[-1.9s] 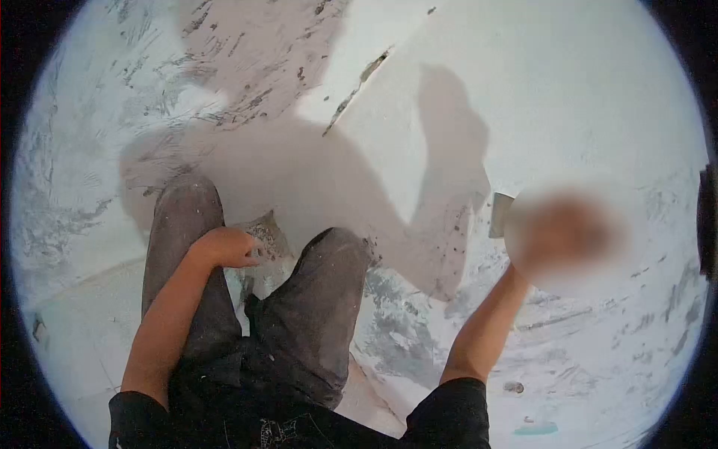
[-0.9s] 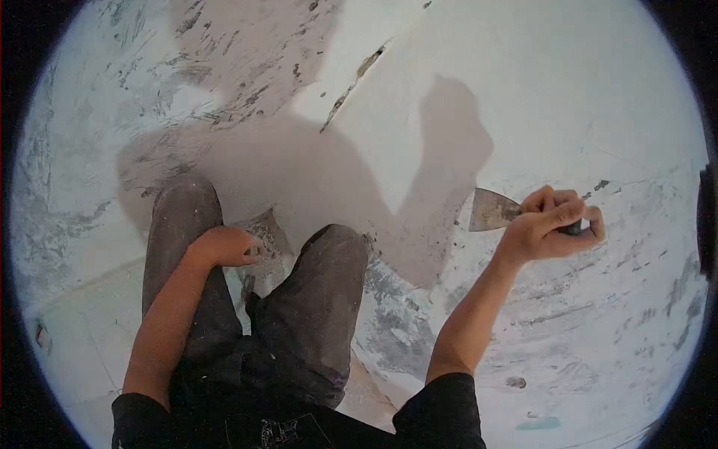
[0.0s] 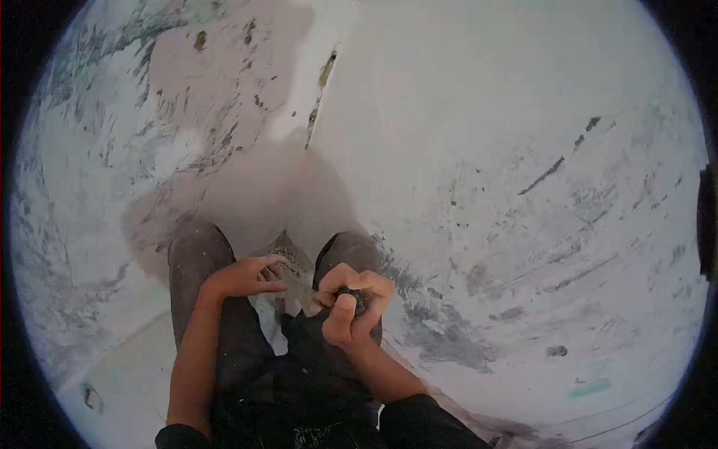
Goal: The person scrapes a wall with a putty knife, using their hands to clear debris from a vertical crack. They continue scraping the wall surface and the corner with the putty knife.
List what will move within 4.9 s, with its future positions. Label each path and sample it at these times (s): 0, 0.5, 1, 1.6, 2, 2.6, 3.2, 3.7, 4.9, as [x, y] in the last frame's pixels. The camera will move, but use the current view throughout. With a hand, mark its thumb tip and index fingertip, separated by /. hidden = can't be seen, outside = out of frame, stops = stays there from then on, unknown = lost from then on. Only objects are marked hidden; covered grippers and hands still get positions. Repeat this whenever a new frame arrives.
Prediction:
putty knife with black handle: [319, 299] [313, 277] [303, 317] [379, 301] [414, 295] [413, 290] [399, 292] [401, 281] [413, 274]
left hand: [284, 287]/[284, 268] [273, 251]/[270, 228] [284, 271]/[284, 251] [271, 253]/[274, 248] [255, 259]/[259, 259] [246, 251]/[252, 251] [248, 252]/[254, 254] [248, 251]/[254, 253] [263, 256]/[267, 257]
right hand: [344, 303]/[355, 278] [371, 298]/[369, 281] [314, 349]/[306, 310] [382, 325]/[382, 306] [416, 322]/[419, 302] [417, 312]/[420, 293] [402, 317]/[407, 297] [402, 304]/[410, 286] [407, 303]/[411, 282]

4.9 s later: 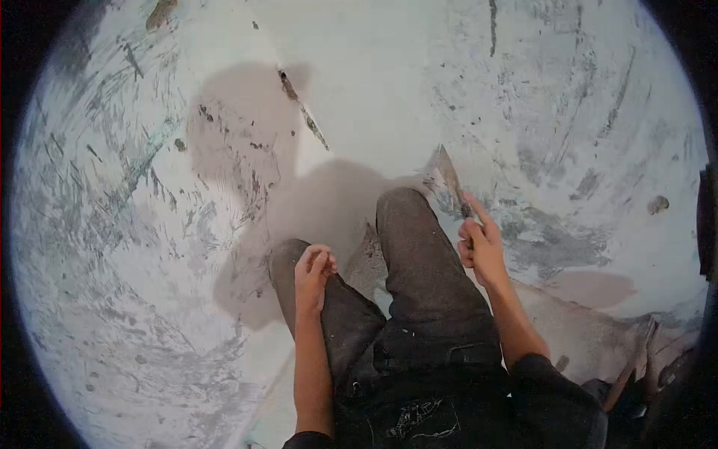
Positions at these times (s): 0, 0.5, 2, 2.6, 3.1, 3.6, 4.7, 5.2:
putty knife with black handle: [459, 195] [466, 211] [478, 210] [465, 202] [423, 178] [441, 176] [256, 281] [208, 299]
left hand: [323, 251]/[329, 251] [325, 252]/[330, 251] [330, 255]/[335, 252] [333, 255]/[338, 253] [335, 257]/[339, 254] [336, 256]/[341, 254] [259, 302]/[256, 292] [209, 319]/[197, 312]
right hand: [466, 226]/[464, 204] [478, 234]/[475, 212] [482, 251]/[480, 239] [468, 238]/[487, 248] [433, 216]/[450, 222] [452, 215]/[467, 218] [363, 296]/[351, 272] [364, 296]/[351, 272]

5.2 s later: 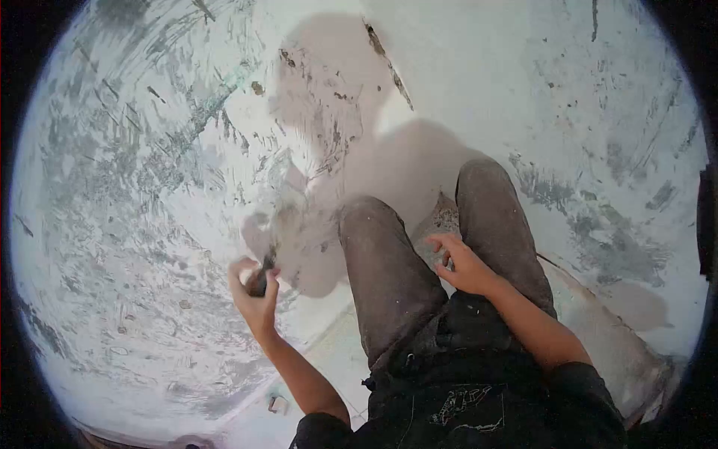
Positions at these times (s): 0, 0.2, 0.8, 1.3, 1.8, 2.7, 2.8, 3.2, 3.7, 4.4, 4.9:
putty knife with black handle: [273, 249] [275, 194] [328, 132] [330, 120] [334, 125] [329, 126] [327, 131] [336, 130] [330, 125] [348, 153] [479, 248]
left hand: [270, 270]/[258, 262] [260, 209]/[245, 201] [308, 79]/[302, 113] [339, 93]/[341, 117] [341, 109]/[341, 125] [339, 101]/[343, 117] [336, 104]/[342, 122] [350, 114]/[348, 126] [338, 98]/[341, 114] [338, 134]/[342, 137] [484, 255]/[485, 243]
right hand: [438, 266]/[429, 239] [438, 266]/[430, 240] [438, 268]/[428, 250] [437, 269]/[429, 258] [437, 271]/[428, 262] [438, 271]/[430, 265] [437, 272]/[429, 266] [437, 278]/[429, 270] [439, 280]/[430, 271] [438, 277]/[430, 267] [455, 247]/[463, 206]

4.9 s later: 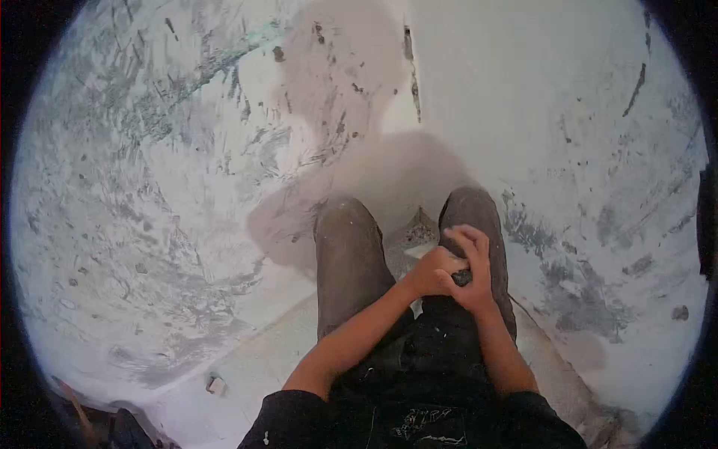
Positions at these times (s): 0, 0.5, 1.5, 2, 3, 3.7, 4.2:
putty knife with black handle: [460, 275] [466, 282] [416, 191] [360, 133] [346, 142] stops
left hand: [461, 282]/[464, 271] [459, 290]/[464, 267] [388, 275]/[376, 256] [384, 261]/[385, 256] [377, 255]/[380, 253] stops
right hand: [440, 270]/[457, 232] [482, 264]/[468, 259] [572, 287]/[522, 284] [351, 110]/[361, 141] [342, 122]/[348, 144] [347, 116]/[354, 137] [351, 121]/[360, 139]

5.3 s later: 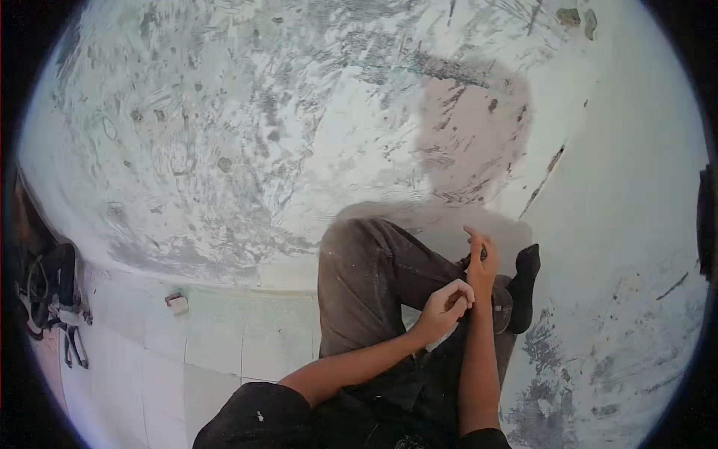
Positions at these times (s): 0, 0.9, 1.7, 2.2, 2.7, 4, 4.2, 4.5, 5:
putty knife with black handle: [480, 253] [534, 248] [610, 271] [589, 294] [555, 276] [582, 289] [572, 264] [586, 245] [568, 274]
right hand: [478, 235]/[469, 232] [535, 267]/[546, 253] [595, 286]/[599, 275] [573, 307]/[574, 296] [561, 295]/[572, 275] [563, 311]/[574, 295] [566, 295]/[569, 276] [585, 276]/[592, 257] [561, 302]/[571, 282]

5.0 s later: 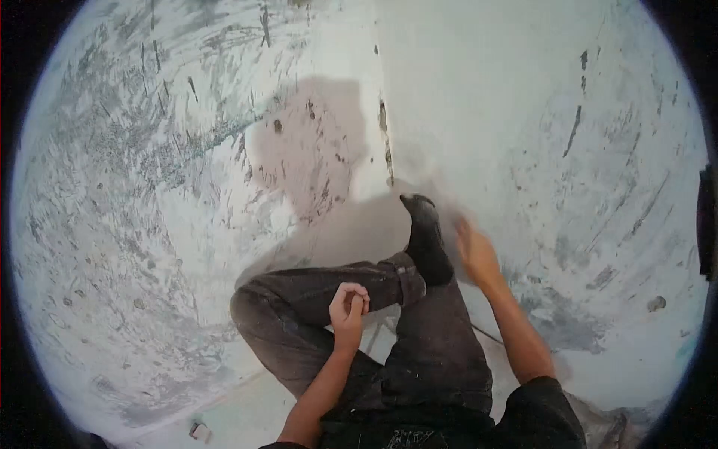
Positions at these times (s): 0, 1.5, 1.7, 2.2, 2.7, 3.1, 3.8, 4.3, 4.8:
putty knife with black handle: [447, 207] [449, 241] [461, 272] [452, 230] [410, 264] [413, 261] [441, 244] [435, 248] [432, 248]
left hand: [359, 291]/[364, 294] [360, 291]/[365, 294] [362, 291]/[366, 294] [361, 292]/[365, 294] [363, 291]/[368, 293] [367, 291]/[372, 294] [404, 306]/[410, 308] [373, 291]/[377, 294] [369, 294]/[374, 295]
right hand: [460, 233]/[455, 210] [457, 267]/[456, 245] [471, 297]/[466, 277] [460, 255]/[458, 236] [424, 284]/[425, 258] [426, 286]/[424, 263] [443, 267]/[444, 249] [434, 272]/[438, 250] [434, 276]/[435, 252]

